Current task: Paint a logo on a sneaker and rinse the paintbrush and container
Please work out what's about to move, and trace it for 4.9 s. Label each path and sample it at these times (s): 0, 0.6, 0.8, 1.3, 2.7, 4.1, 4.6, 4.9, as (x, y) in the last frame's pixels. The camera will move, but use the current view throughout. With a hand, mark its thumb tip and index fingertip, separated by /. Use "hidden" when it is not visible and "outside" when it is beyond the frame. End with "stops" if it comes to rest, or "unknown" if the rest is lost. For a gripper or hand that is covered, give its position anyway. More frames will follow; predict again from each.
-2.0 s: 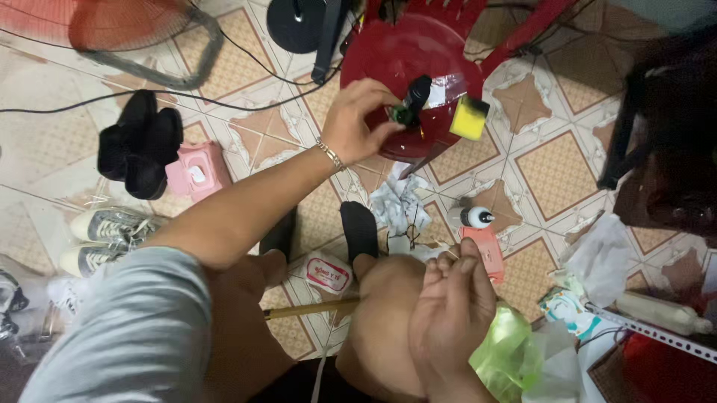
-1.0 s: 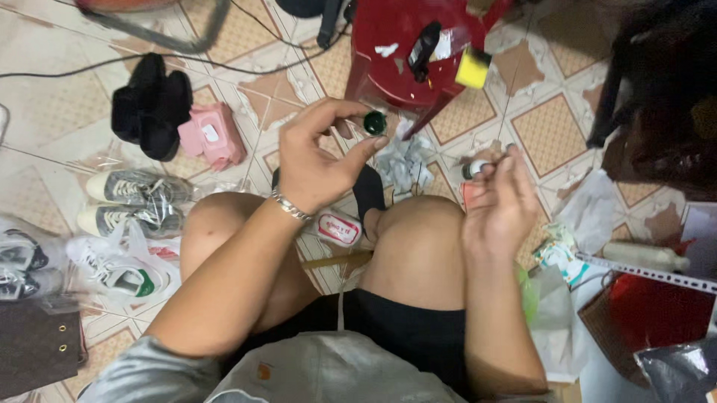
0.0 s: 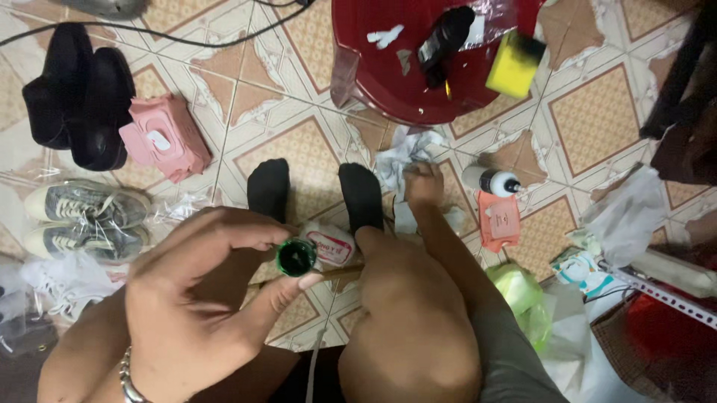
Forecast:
small green paint jar: (296, 257) (332, 261) (323, 246) (322, 247) (211, 235) (222, 264) (248, 254) (272, 275)
left hand: (317, 273)/(289, 239) (344, 279)/(324, 248) (335, 264)/(314, 233) (335, 264)/(314, 239) (246, 244)/(185, 234) (252, 267)/(182, 288) (303, 278)/(233, 221) (319, 291)/(271, 244)
right hand: (411, 179)/(403, 179) (466, 49)/(462, 46) (453, 51)/(459, 44) (442, 60)/(459, 52) (408, 359)/(437, 329) (506, 311)/(536, 305) (563, 183)/(546, 178) (411, 175)/(403, 171)

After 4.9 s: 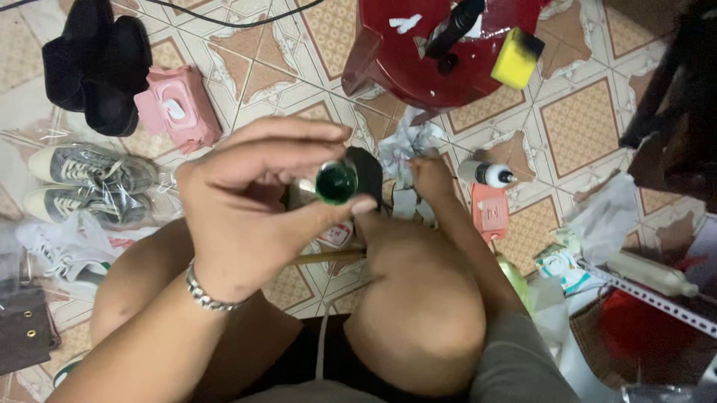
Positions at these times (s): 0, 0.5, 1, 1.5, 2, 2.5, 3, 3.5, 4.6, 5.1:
small green paint jar: (335, 182) (368, 171) (404, 251) (371, 206) (369, 208) (368, 224) (364, 226) (362, 229) (357, 173) (349, 167)
orange-handled paintbrush: hidden hidden (527, 203) (692, 238) (550, 192) (562, 239) (552, 275) (569, 267) (589, 304) (519, 286)
white wet wipe: (408, 142) (411, 147) (424, 238) (382, 188) (378, 184) (387, 202) (387, 201) (391, 204) (339, 139) (330, 140)
left hand: (370, 203)/(340, 152) (387, 200)/(374, 148) (417, 285)/(422, 242) (384, 235)/(380, 187) (390, 240)/(381, 183) (388, 256)/(379, 195) (387, 260)/(378, 202) (388, 265)/(378, 208) (361, 178)/(347, 152) (360, 172)/(343, 148)
right hand: (414, 164)/(406, 160) (432, 145)/(420, 146) (472, 213)/(428, 198) outside/(640, 209) (506, 161)/(543, 157) (509, 200)/(542, 213) (477, 211)/(513, 246) (519, 201)/(545, 239) (518, 247)/(553, 263) (421, 222)/(463, 242)

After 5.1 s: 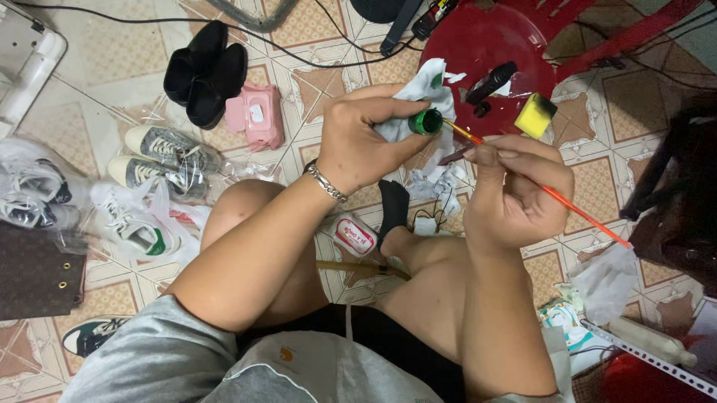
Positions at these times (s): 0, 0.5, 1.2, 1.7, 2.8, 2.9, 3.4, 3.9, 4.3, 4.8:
orange-handled paintbrush: (538, 184) (512, 193) (504, 195) (497, 201) (494, 197) (500, 197) (489, 201) (503, 183) stops
right hand: (480, 138)/(502, 161) (455, 142)/(474, 165) (456, 145)/(467, 165) (449, 142)/(455, 165) (449, 142)/(454, 163) (458, 141)/(462, 163) (453, 146)/(453, 162) (450, 141)/(455, 155) (453, 137)/(459, 156) (454, 136)/(462, 154)

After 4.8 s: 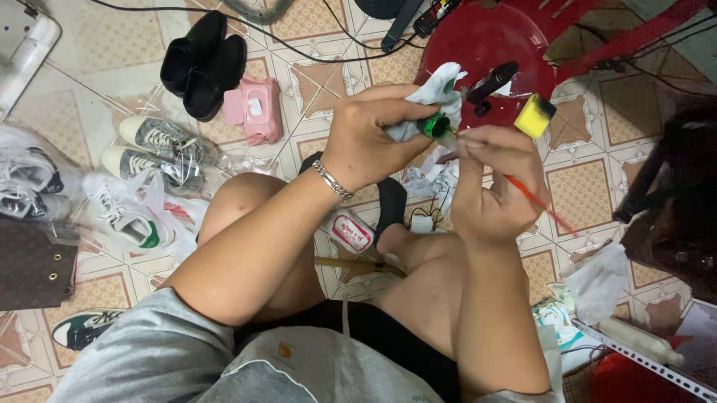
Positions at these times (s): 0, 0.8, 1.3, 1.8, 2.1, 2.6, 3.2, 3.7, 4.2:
orange-handled paintbrush: (510, 179) (532, 167) (529, 168) (533, 164) (530, 165) (519, 172) (520, 174) (514, 175) (551, 160)
right hand: (460, 133)/(467, 151) (471, 131)/(488, 144) (475, 131)/(490, 144) (472, 129)/(485, 139) (466, 134)/(480, 144) (458, 137)/(473, 150) (465, 136)/(474, 149) (458, 135)/(469, 149) (508, 134)/(522, 140)

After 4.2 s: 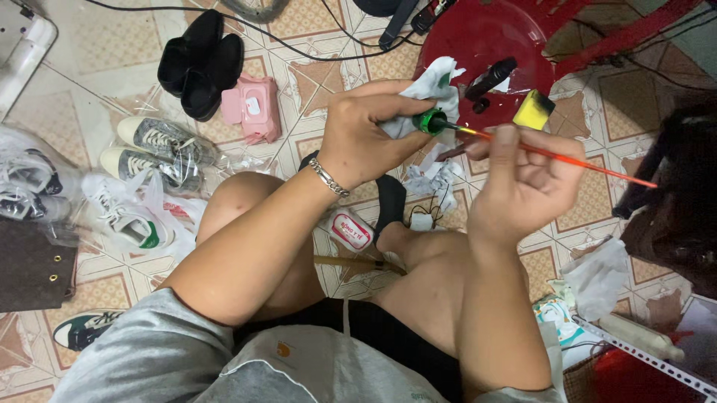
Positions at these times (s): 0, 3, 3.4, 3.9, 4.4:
small green paint jar: (430, 121) (486, 108) (462, 132) (461, 126) (458, 133)
orange-handled paintbrush: (549, 154) hidden (582, 177) (584, 176) (575, 164)
white wet wipe: (432, 87) (470, 107) (464, 101) stops
left hand: (428, 126)/(433, 105) (477, 100)/(469, 78) (476, 146)/(470, 119) (463, 136)/(461, 111) (454, 139)/(458, 119)
right hand: (506, 130)/(520, 135) (489, 110)/(500, 120) (552, 149)/(573, 154) (541, 147)/(562, 156) (528, 142)/(547, 149)

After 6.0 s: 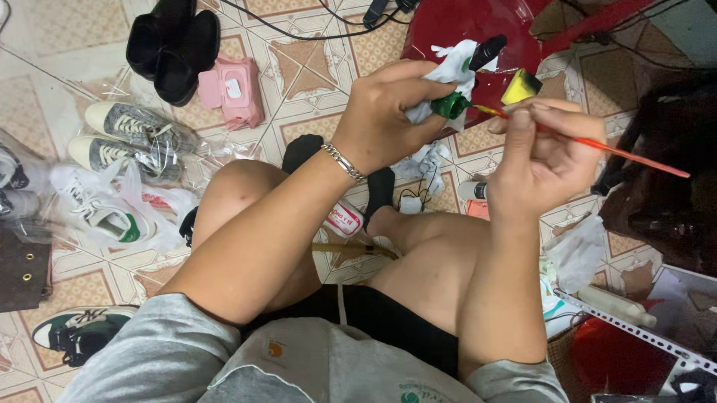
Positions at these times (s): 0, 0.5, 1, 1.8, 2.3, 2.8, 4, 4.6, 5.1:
orange-handled paintbrush: (578, 140) (561, 147) (551, 144) (542, 147) (544, 156) (539, 151) (559, 133) (570, 137) (550, 162)
right hand: (527, 109)/(540, 118) (505, 114)/(517, 122) (483, 115)/(498, 123) (479, 116)/(490, 122) (490, 116)/(502, 129) (479, 115)/(490, 123) (515, 109)/(530, 117) (528, 109)/(542, 120) (501, 118)/(515, 131)

